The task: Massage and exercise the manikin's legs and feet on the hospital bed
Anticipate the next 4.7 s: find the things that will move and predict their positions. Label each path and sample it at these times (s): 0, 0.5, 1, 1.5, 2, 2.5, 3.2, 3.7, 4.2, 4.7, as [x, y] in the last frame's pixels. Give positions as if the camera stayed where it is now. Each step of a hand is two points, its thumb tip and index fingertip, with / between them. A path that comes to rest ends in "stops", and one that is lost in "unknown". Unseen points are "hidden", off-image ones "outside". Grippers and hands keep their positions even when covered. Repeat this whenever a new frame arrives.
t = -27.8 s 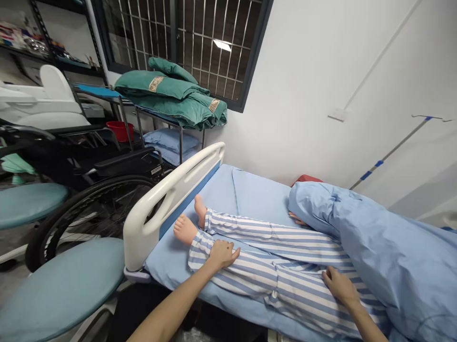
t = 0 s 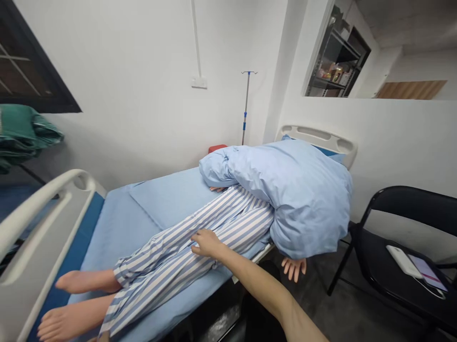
manikin's right leg in striped pajamas: [187, 228] [187, 228] [196, 226] [192, 205] [202, 188] [184, 207] [205, 187] [192, 202] [191, 208] [211, 184]
right hand: [192, 246]/[193, 240] [207, 242]/[206, 243] unknown

